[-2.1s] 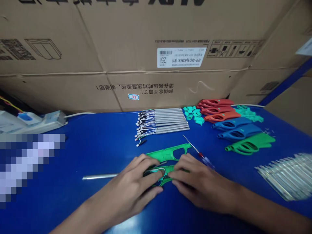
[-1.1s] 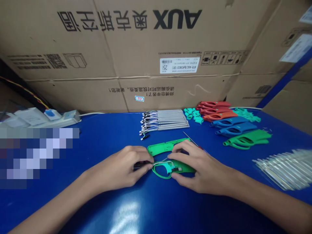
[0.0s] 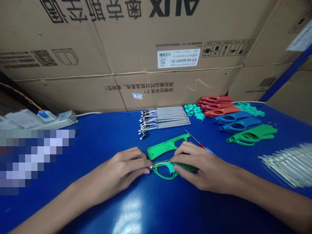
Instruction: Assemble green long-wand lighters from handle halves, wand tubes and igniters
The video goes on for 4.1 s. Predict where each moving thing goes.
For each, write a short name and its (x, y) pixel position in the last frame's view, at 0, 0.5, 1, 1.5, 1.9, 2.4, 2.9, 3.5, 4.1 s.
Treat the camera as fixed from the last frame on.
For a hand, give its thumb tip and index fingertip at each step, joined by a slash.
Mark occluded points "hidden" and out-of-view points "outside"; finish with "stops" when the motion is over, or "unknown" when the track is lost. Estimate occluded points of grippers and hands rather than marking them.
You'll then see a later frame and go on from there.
left hand: (148, 169)/(154, 170) (144, 167)/(146, 171) (144, 169)/(148, 171) (145, 168)/(150, 171) (145, 168)/(150, 170) (145, 168)/(147, 173) (145, 168)/(147, 173) (158, 172)/(163, 165) (157, 173)/(163, 167)
right hand: (176, 167)/(171, 168) (176, 166)/(170, 168) (176, 167)/(170, 167) (176, 166)/(170, 167) (176, 166)/(170, 167) (176, 166)/(170, 167) (175, 165)/(170, 165) (175, 168)/(172, 167) (177, 159)/(175, 166)

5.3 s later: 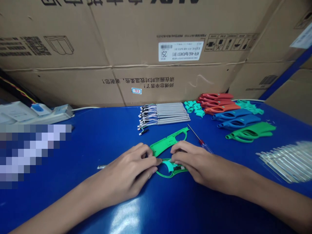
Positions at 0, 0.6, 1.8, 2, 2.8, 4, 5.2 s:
green lighter handle half with metal wand: (172, 168) (169, 168) (164, 165) (163, 162) (165, 173) stops
clear lighter gas tank: hidden hidden hidden hidden (245, 161) (179, 165) (177, 164)
left hand: (156, 168)/(159, 170) (161, 176)/(167, 164) (156, 173)/(163, 163) (156, 173)/(161, 161) (158, 181)/(162, 174) (158, 170)/(163, 168) (158, 167)/(161, 170)
right hand: (185, 162)/(173, 169) (177, 162)/(169, 166) (190, 145)/(180, 145) (259, 132)/(253, 133) (241, 165)/(236, 161) (179, 170)/(182, 172) (175, 170)/(173, 167)

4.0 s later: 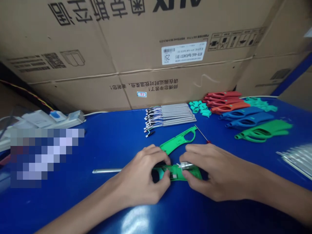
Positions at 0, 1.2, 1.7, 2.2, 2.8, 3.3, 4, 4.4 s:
clear lighter gas tank: (188, 166) (186, 166) (183, 165) (183, 165) (181, 158) (187, 163) stops
right hand: (187, 171)/(190, 174) (183, 172)/(181, 169) (183, 170)/(175, 168) (182, 170)/(177, 170) (184, 157)/(177, 161) (184, 170)/(179, 168) stops

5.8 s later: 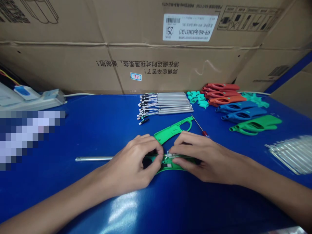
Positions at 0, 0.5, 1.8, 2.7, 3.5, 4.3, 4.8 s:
left hand: (159, 156)/(162, 161) (160, 156)/(163, 161) (160, 156)/(162, 162) (163, 171)/(164, 163) (164, 169)/(167, 165) (166, 168)/(169, 168) (164, 169)/(168, 164)
right hand: (176, 161)/(169, 159) (176, 161)/(173, 159) (173, 161)/(168, 158) (177, 166)/(171, 167) (174, 166)/(171, 167) (182, 163)/(178, 171) (181, 164)/(173, 168)

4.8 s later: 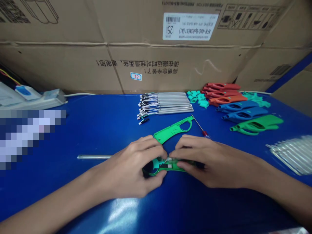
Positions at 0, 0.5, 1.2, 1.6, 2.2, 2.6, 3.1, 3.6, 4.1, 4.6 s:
green lighter handle half with metal wand: (165, 166) (163, 163) (161, 153) (162, 152) (163, 151) (163, 152) (157, 159) (162, 155) (164, 155) (165, 154)
green handle cover half: (173, 129) (173, 129) (173, 129) (173, 129) (170, 129) (166, 114) (171, 119) (166, 137) (169, 147) (170, 149)
clear lighter gas tank: (179, 160) (179, 159) (177, 148) (176, 148) (180, 149) (180, 149) (180, 149) (180, 149) hidden hidden
left hand: (164, 168)/(167, 164) (154, 179)/(156, 154) (134, 152)/(139, 151) (132, 151)/(134, 157) (132, 150)/(136, 151) (135, 153)/(136, 149) (143, 145)/(153, 116) (141, 152)/(150, 134) (137, 150)/(141, 147) (138, 150)/(143, 147)
right hand: (181, 164)/(173, 168) (184, 162)/(179, 164) (182, 152)/(178, 154) (182, 151)/(180, 153) (186, 131)/(174, 125) (175, 114)/(173, 114) (152, 128)/(159, 125) (184, 143)/(179, 129) (190, 155)/(188, 148) (188, 161)/(188, 151)

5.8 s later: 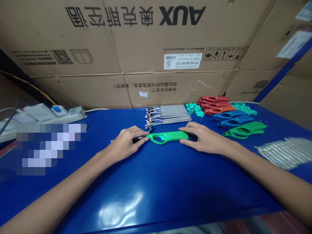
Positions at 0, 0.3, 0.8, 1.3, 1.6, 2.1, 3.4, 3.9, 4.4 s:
green lighter handle half with metal wand: (167, 139) (166, 139) (166, 139) (167, 141) (167, 142) (165, 137) (180, 147) (180, 147) (175, 148)
green handle cover half: (169, 136) (169, 136) (169, 136) (169, 138) (169, 139) (167, 134) (183, 144) (183, 144) (178, 146)
small teal plastic piece: hidden hidden hidden hidden hidden hidden hidden (159, 137) (130, 126)
left hand: (149, 139)/(151, 135) (149, 139)/(151, 136) (148, 139)/(149, 138) (148, 138)/(147, 141) (147, 138)/(146, 140) (144, 132)/(142, 133) (161, 143)/(161, 132) (157, 140)/(158, 137) (130, 129)/(132, 127)
right hand: (180, 141)/(177, 129) (181, 141)/(178, 131) (181, 140)/(177, 132) (181, 141)/(179, 133) (182, 143)/(179, 134) (182, 143)/(184, 144) (175, 128)/(173, 128) (166, 136)/(168, 135) (170, 158)/(166, 148)

